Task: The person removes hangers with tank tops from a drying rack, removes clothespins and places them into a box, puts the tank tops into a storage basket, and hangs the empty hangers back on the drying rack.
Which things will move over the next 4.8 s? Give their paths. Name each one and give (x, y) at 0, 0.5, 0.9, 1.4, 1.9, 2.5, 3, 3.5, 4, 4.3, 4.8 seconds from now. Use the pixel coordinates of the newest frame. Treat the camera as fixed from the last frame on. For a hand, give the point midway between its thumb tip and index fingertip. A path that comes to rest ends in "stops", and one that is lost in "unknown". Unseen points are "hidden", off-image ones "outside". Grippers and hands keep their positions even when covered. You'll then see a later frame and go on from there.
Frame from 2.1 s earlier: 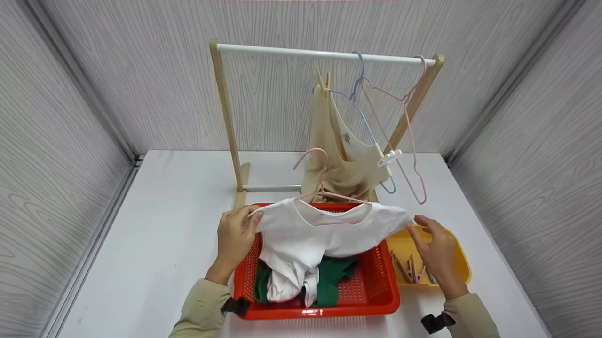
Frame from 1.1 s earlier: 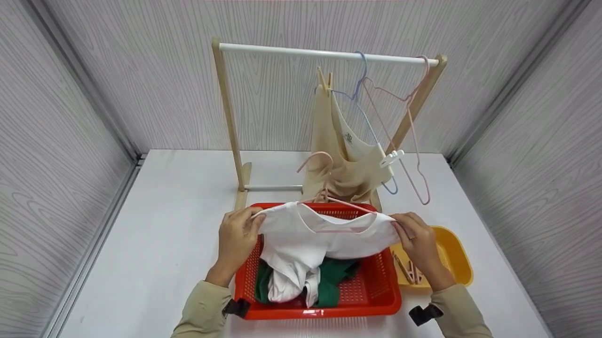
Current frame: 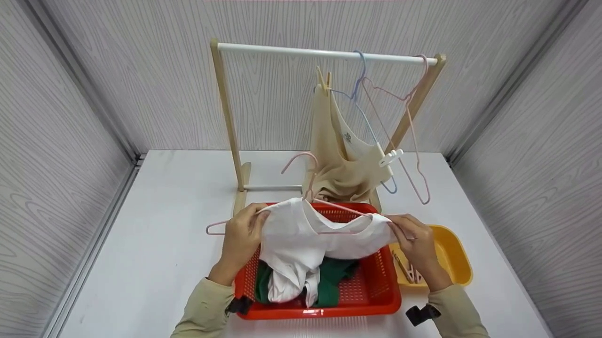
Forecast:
right hand: (383, 218) (395, 218) (404, 218) (408, 219) (396, 224) (362, 241) (333, 267) (326, 280) (338, 258) (346, 249) (369, 227)

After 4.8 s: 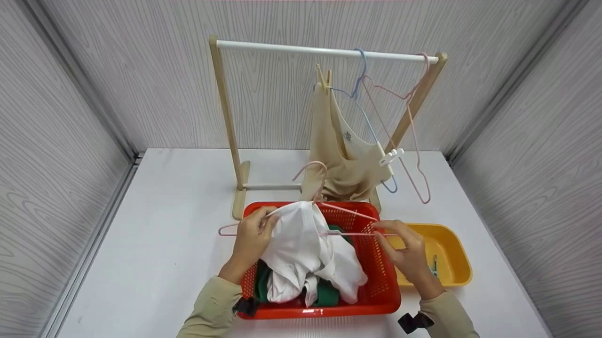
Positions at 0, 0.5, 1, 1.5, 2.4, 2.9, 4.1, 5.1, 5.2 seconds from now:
white tank top: (304, 251) (304, 252) (305, 252) (305, 251) (305, 252) (304, 254) (310, 259) (314, 264) (314, 264)
pink wire hanger: (320, 202) (321, 204) (321, 205) (321, 204) (351, 205) (362, 205) (367, 190) (326, 181) (324, 177)
left hand: (276, 209) (277, 210) (277, 211) (274, 210) (259, 203) (250, 202) (265, 221) (281, 254) (281, 254)
right hand: (369, 227) (381, 224) (383, 225) (387, 226) (419, 227) (432, 227) (438, 223) (390, 210) (387, 208)

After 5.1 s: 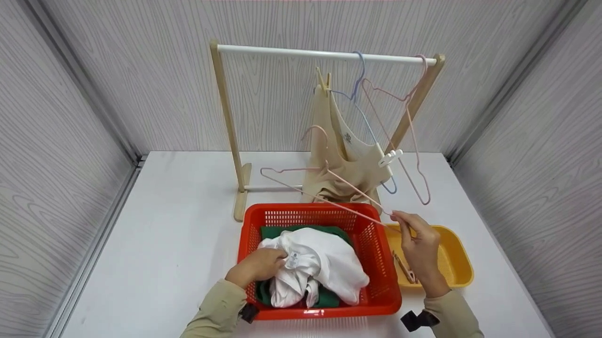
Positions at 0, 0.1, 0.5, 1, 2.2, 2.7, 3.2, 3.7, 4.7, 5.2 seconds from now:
pink wire hanger: (326, 182) (324, 178) (313, 159) (301, 122) (276, 107) (274, 111) stops
left hand: (282, 256) (282, 255) (279, 248) (278, 244) (275, 243) (274, 242) (274, 240) (274, 236) stops
right hand: (390, 211) (386, 209) (375, 192) (363, 161) (326, 144) (316, 151) (314, 160) (341, 170) (388, 165) (382, 164)

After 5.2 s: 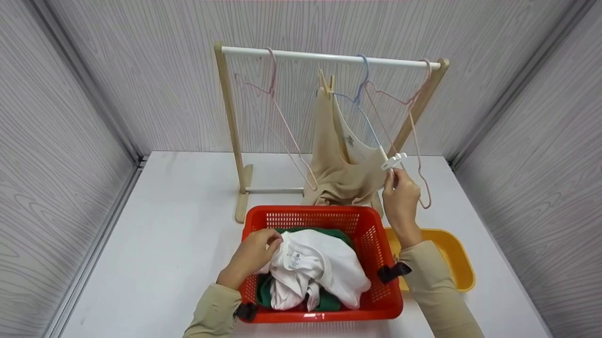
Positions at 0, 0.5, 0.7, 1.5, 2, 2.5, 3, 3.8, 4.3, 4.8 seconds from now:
blue wire hanger: (359, 108) (357, 109) (356, 110) (360, 102) (362, 105) (361, 107) (363, 108) (376, 113) (392, 117) (388, 129)
beige tank top: (341, 165) (340, 167) (339, 168) (338, 170) (335, 172) (336, 173) (341, 174) (349, 178) (360, 178) (361, 185)
yellow clothespin: (328, 84) (320, 89) (316, 89) (313, 78) (313, 78) (312, 79) (313, 80) (330, 83) (350, 89) (350, 102)
white clothespin: (394, 161) (397, 159) (398, 160) (404, 159) (406, 169) (405, 174) (408, 178) (419, 185) (430, 189) (427, 193)
left hand: (277, 237) (278, 238) (278, 238) (289, 233) (315, 221) (347, 216) (360, 209) (338, 200) (326, 189) (331, 200)
right hand: (385, 167) (389, 166) (389, 166) (392, 166) (392, 175) (391, 179) (392, 184) (403, 190) (413, 193) (411, 198)

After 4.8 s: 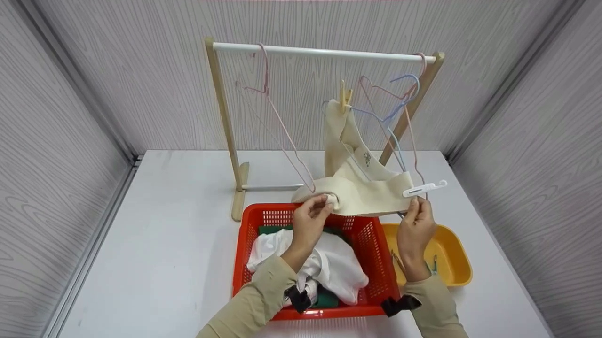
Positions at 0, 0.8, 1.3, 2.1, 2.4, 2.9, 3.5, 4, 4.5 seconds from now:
blue wire hanger: (384, 125) (370, 134) (371, 134) (367, 134) (368, 136) (374, 133) (374, 133) (375, 134) (366, 141)
beige tank top: (354, 182) (346, 199) (347, 201) (346, 200) (346, 200) (346, 199) (341, 193) (341, 189) (329, 211)
yellow clothespin: (345, 98) (332, 114) (332, 114) (328, 114) (329, 115) (334, 111) (334, 111) (333, 111) (325, 122)
white clothespin: (423, 189) (413, 192) (413, 192) (410, 192) (410, 193) (414, 194) (414, 194) (416, 195) (412, 198)
left hand: (327, 197) (327, 242) (309, 215) (313, 202) (312, 197) (304, 188) (301, 173) (308, 164) (296, 201)
right hand: (408, 193) (399, 199) (399, 199) (396, 199) (397, 199) stops

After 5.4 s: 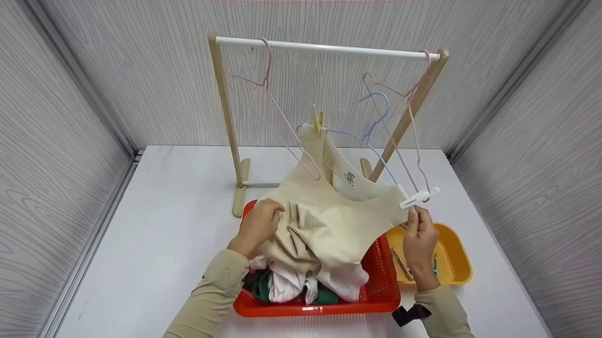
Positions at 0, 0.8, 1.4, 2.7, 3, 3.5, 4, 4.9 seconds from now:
blue wire hanger: (365, 141) (369, 142) (368, 145) (357, 163) (356, 167) (354, 170) (344, 179) (336, 179)
beige tank top: (327, 212) (330, 214) (343, 221) (346, 231) (344, 232) (337, 234) (335, 237) (331, 240)
yellow clothespin: (318, 121) (316, 119) (318, 125) (301, 148) (297, 152) (292, 158) (280, 171) (255, 179)
white clothespin: (418, 198) (424, 199) (425, 201) (425, 210) (427, 212) (428, 213) (425, 212) (418, 203)
left hand: (277, 209) (274, 207) (301, 237) (317, 211) (314, 198) (288, 191) (265, 180) (257, 185)
right hand: (405, 205) (411, 206) (412, 208) (415, 218) (417, 220) (419, 221) (416, 221) (409, 213)

